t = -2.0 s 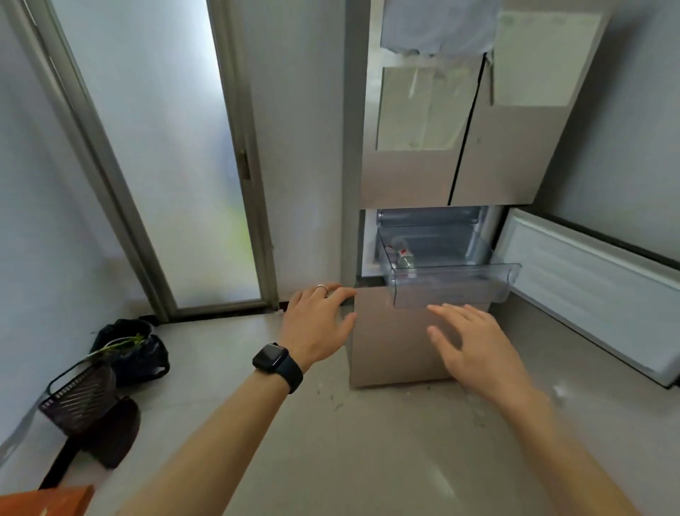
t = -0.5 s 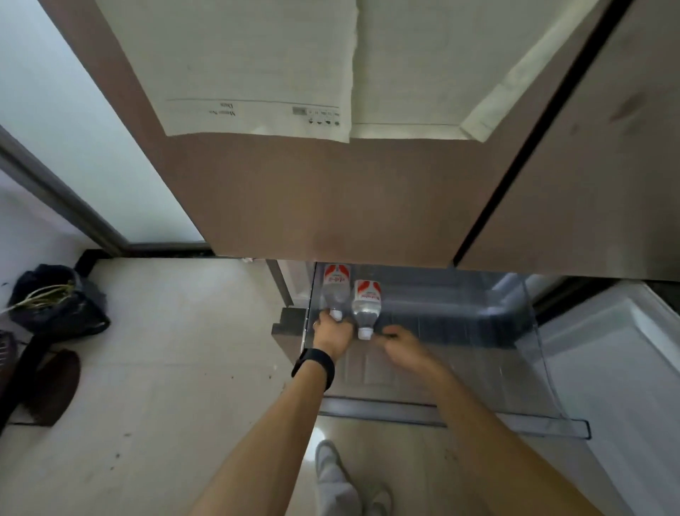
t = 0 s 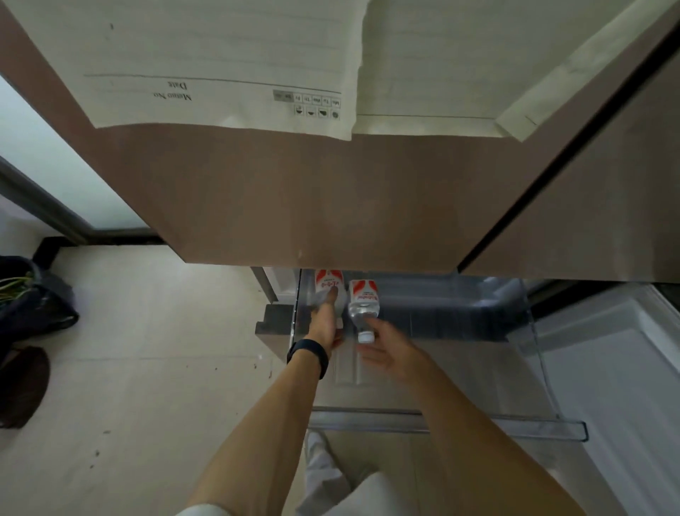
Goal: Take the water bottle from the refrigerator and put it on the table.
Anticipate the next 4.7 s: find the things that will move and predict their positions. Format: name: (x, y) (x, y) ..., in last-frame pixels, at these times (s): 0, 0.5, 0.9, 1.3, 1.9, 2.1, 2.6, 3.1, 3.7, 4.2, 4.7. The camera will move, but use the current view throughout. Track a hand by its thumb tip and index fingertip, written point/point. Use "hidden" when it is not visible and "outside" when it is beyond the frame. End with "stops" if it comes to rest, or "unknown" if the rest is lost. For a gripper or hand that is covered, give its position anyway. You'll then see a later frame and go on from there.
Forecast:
clear water bottle with red label: (329, 295) (339, 314) (367, 348) (378, 354) (373, 355) (367, 353) outside hidden hidden hidden hidden
clear water bottle with red label: (364, 305) (395, 321) (415, 364) (415, 363) (410, 353) (417, 354) (267, 455) hidden hidden hidden hidden
left hand: (335, 286)/(334, 303) (355, 332)/(339, 349) (373, 333)/(352, 310) (390, 350)/(376, 330) (389, 381)/(380, 336) (387, 377)/(375, 329) outside unknown
right hand: (362, 314)/(358, 326) (414, 340)/(415, 359) (431, 345)/(447, 338) (412, 360)/(426, 349) (386, 377)/(406, 332) (397, 378)/(413, 340) outside/(233, 439) unknown

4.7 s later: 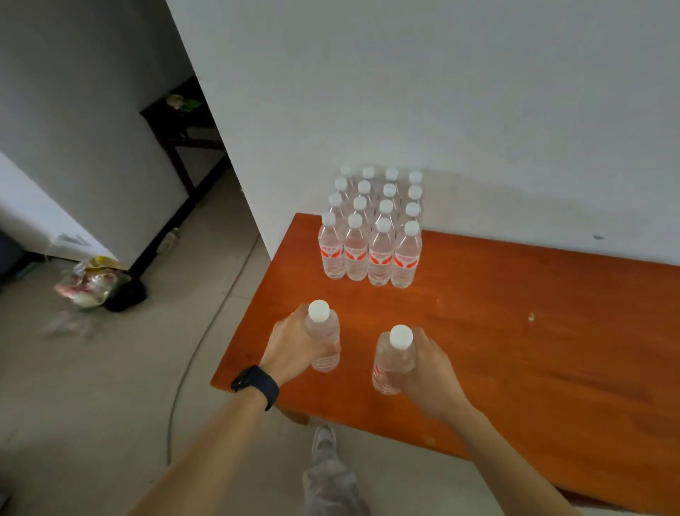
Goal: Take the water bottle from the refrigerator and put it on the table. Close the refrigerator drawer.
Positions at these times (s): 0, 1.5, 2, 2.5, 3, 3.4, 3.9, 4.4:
clear water bottle with red label: (323, 337) (329, 271) (328, 264) (326, 259) (325, 260) (325, 260) hidden hidden
clear water bottle with red label: (394, 361) (357, 271) (354, 265) (353, 262) (350, 263) (350, 263) hidden hidden
left hand: (343, 342)/(324, 313) (336, 285)/(324, 260) (334, 278)/(327, 265) (335, 275)/(329, 258) (322, 289)/(321, 284) (459, 342)/(470, 325) unknown
right hand: (384, 372)/(397, 338) (342, 286)/(364, 271) (339, 278)/(361, 263) (336, 277)/(359, 259) (366, 298)/(377, 287) (498, 400)/(504, 387) unknown

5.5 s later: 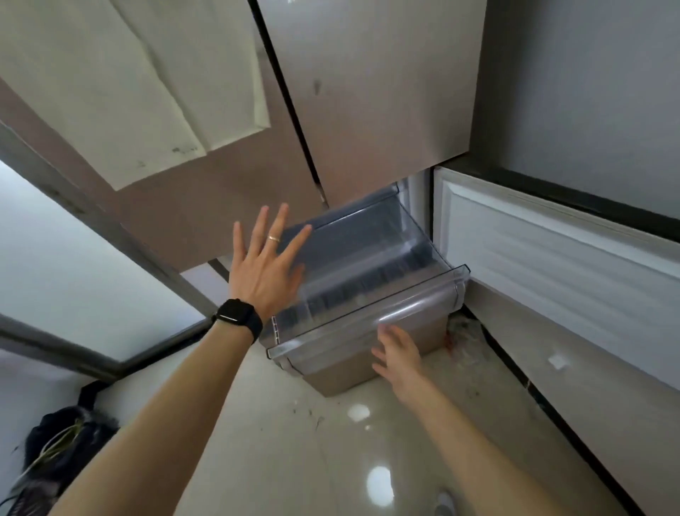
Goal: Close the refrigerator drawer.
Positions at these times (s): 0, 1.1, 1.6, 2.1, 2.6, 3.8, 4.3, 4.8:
clear plastic refrigerator drawer: (361, 287) (352, 268) (354, 263) (352, 251) (355, 242) stops
refrigerator compartment door with white lining: (563, 266) (563, 266) (563, 266) (563, 266) (563, 266) (583, 336) (424, 344) (361, 281)
left hand: (300, 266)/(304, 224) (300, 212)/(304, 182) (298, 213)/(304, 183) (299, 214)/(304, 184) (309, 220)/(311, 178) (336, 203)/(331, 161) (246, 243)/(239, 203) (190, 258)/(186, 219)
right hand: (376, 331)/(382, 327) (353, 257)/(366, 252) (321, 248)/(363, 235) (321, 244)/(351, 216) (396, 248)/(399, 223) (527, 277)/(567, 230) (352, 323)/(388, 269) (257, 293)/(285, 261)

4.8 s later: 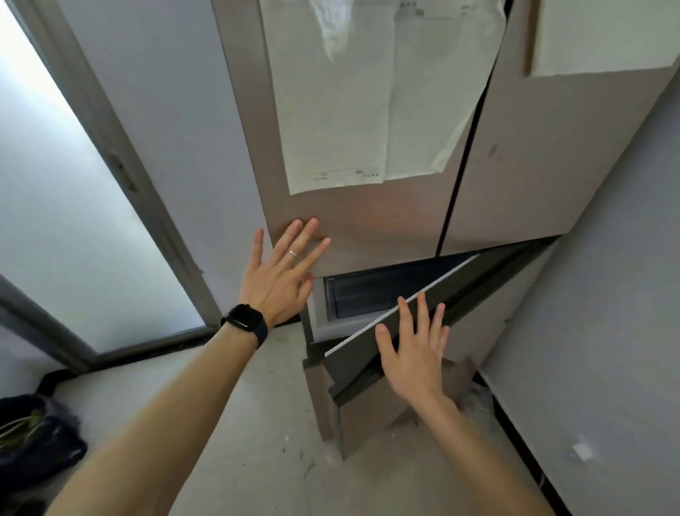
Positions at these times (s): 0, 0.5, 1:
refrigerator compartment door with white lining: (436, 330) (431, 303) (425, 297)
right hand: (383, 325)/(402, 297) (379, 329)/(420, 321) (354, 296)/(401, 297)

